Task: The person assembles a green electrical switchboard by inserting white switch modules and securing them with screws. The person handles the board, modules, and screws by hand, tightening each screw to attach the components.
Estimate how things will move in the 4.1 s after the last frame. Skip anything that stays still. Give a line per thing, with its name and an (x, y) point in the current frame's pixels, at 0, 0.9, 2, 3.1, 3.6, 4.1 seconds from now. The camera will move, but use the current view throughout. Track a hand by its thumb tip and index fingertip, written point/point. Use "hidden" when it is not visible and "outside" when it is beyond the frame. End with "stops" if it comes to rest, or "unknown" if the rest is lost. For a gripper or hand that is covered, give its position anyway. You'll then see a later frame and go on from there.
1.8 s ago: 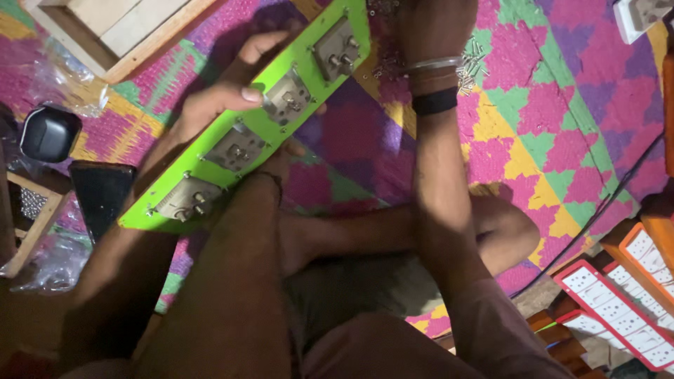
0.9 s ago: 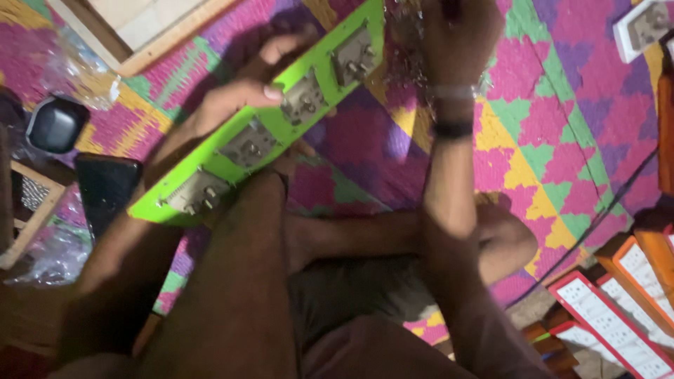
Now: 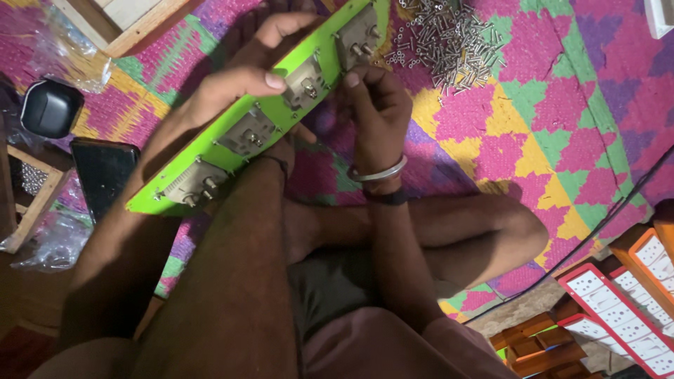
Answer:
left hand: (275, 89)/(317, 26) (264, 78)/(309, 22) (267, 81)/(306, 22) (264, 90)/(303, 29) (257, 76)/(298, 17) (246, 78)/(286, 14)
right hand: (354, 78)/(349, 78) (339, 77)/(347, 79) (337, 76)/(344, 78) (335, 82)/(342, 82) (338, 105)/(344, 76) (328, 119)/(342, 73)

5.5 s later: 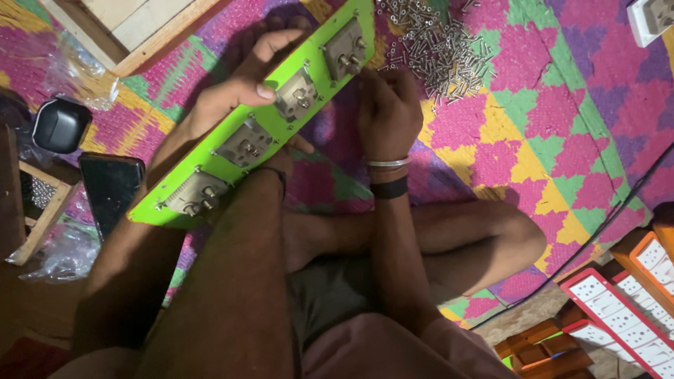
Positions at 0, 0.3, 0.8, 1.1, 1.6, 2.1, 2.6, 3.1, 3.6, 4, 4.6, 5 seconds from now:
green switchboard plate with four fitted modules: (265, 118) (261, 117) (268, 121) (266, 128) (269, 134) (264, 135) stops
left hand: (266, 96)/(306, 40) (268, 96)/(302, 39) (279, 112)/(318, 54) (284, 116)/(324, 63) (286, 122)/(320, 68) (280, 124)/(318, 70) (278, 127)/(314, 70) (279, 127)/(315, 69) (282, 124)/(315, 69) (281, 119)/(317, 65) (277, 122)/(312, 67) (282, 127)/(316, 69)
right hand: (366, 83)/(366, 71) (373, 82)/(373, 73) (374, 85)/(380, 80) (343, 77)/(353, 71) (347, 79)/(351, 74) (335, 84)/(343, 72) stops

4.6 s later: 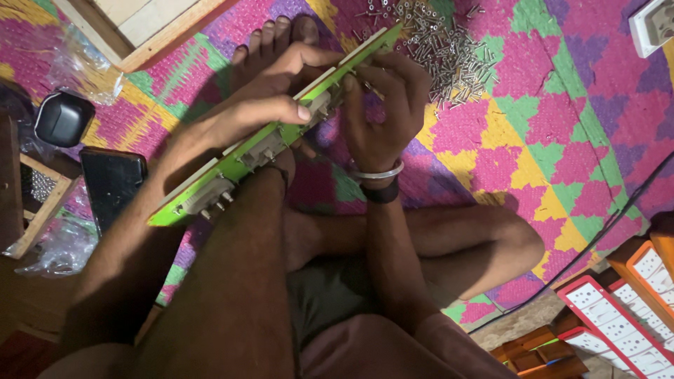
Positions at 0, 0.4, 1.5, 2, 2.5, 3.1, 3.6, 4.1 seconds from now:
green switchboard plate with four fitted modules: (278, 128) (281, 129) (283, 128) (284, 129) (287, 131) (283, 135) (283, 133) (231, 4)
wooden box with orange sides: (137, 23) (137, 23) (137, 23) (137, 23) (137, 23) (137, 23) (137, 23) outside
left hand: (298, 119)/(333, 66) (302, 123)/(338, 67) (304, 121)/(340, 68) (306, 121)/(343, 67) (309, 124)/(348, 70) (311, 132)/(346, 70) (312, 131)/(342, 71) (260, 20)/outside
right hand: (352, 77)/(363, 72) (353, 79)/(363, 72) (356, 77)/(365, 69) (356, 78)/(365, 71) (374, 72)/(387, 72) (370, 79)/(407, 73) (392, 76)/(415, 68) (448, 91)/(451, 88)

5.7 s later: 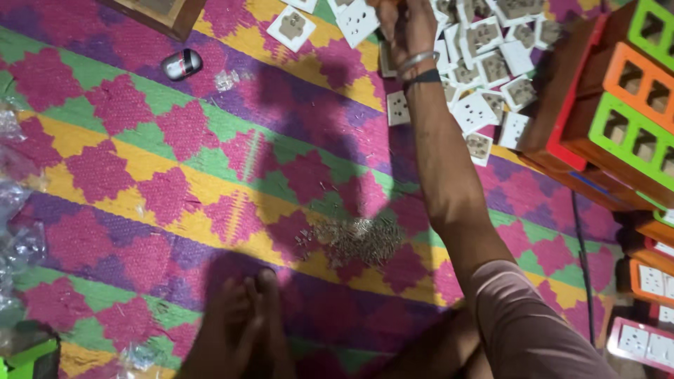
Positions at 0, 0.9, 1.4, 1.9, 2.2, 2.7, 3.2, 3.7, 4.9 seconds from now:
green faceplate with four cutouts: (637, 142) (637, 142) (637, 142) (663, 183) (591, 189) (319, 294) (404, 205) (384, 223) (363, 358)
wooden box with orange sides: (584, 137) (584, 137) (584, 137) (582, 151) (537, 175) (317, 263) (195, 290) (154, 298) (149, 340)
left hand: (257, 326)/(232, 285) (266, 298)/(252, 274) (279, 280)/(269, 264) (279, 286)/(276, 298) (286, 304)/(267, 305) (302, 329)/(279, 280) (128, 352)/(155, 292) (128, 345)/(145, 316) (205, 328)/(264, 331)

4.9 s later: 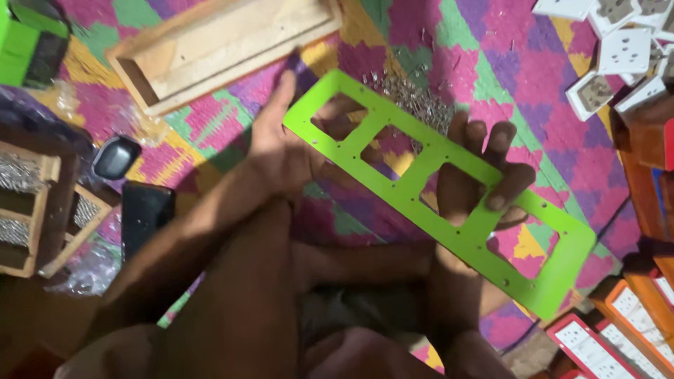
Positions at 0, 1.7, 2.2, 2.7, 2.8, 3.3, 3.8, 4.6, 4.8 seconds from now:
green faceplate with four cutouts: (434, 187) (397, 80) (403, 128) (404, 126) (402, 112) (380, 129) (353, 94) (390, 99) (384, 97)
wooden box with orange sides: (226, 47) (201, 5) (204, 68) stops
white socket module: hidden hidden hidden hidden (515, 32) (326, 138) (285, 119) (312, 116) (307, 115)
left hand: (290, 73)/(347, 114) (213, 49)/(210, 20) (280, 92)/(337, 99) (309, 108)/(349, 111) (319, 114)/(342, 103) (322, 139)/(291, 91) (273, 108)/(299, 84) (306, 103)/(329, 85) (300, 103)/(324, 85)
right hand: (519, 204)/(504, 193) (503, 119)/(485, 104) (498, 106)/(475, 102) outside (517, 46)/(528, 30) (328, 141)/(341, 109) (432, 132)/(437, 128) (393, 132)/(414, 110) (401, 130)/(410, 121)

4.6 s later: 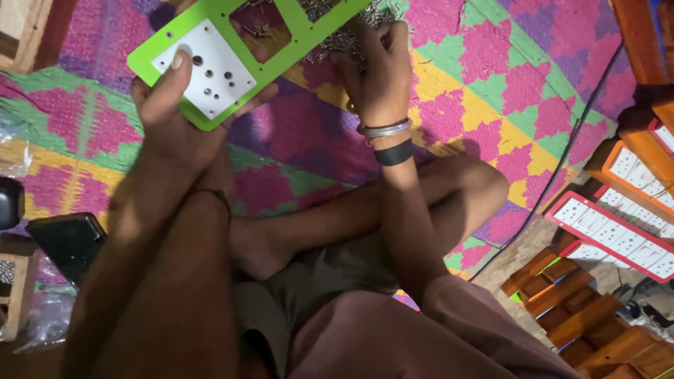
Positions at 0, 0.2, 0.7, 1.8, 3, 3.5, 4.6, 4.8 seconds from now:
green faceplate with four cutouts: (272, 23) (267, 21) (260, 19) (267, 27) (283, 29) (293, 15) (300, 5) (303, 5)
white socket module: (204, 69) (200, 69) (191, 71) (200, 79) (215, 64) (225, 62) (238, 52) (236, 47)
small handful of metal screws: hidden (374, 37) (383, 58) (378, 69) (267, 84) (293, 88) (238, 107) (241, 98)
left hand: (182, 54)/(216, 14) (176, 54)/(211, 16) (165, 60)/(191, 5) (180, 72)/(204, 20) (199, 56)/(234, 33) (252, 85)/(217, 42) (246, 75)/(236, 30) (253, 80)/(229, 31)
right hand: (338, 58)/(357, 20) (349, 53)/(356, 37) (389, 54)/(383, 42) (395, 46)/(386, 67) (280, 86)/(272, 76) (292, 74)/(287, 73) (244, 102)/(247, 99) (242, 93)/(255, 101)

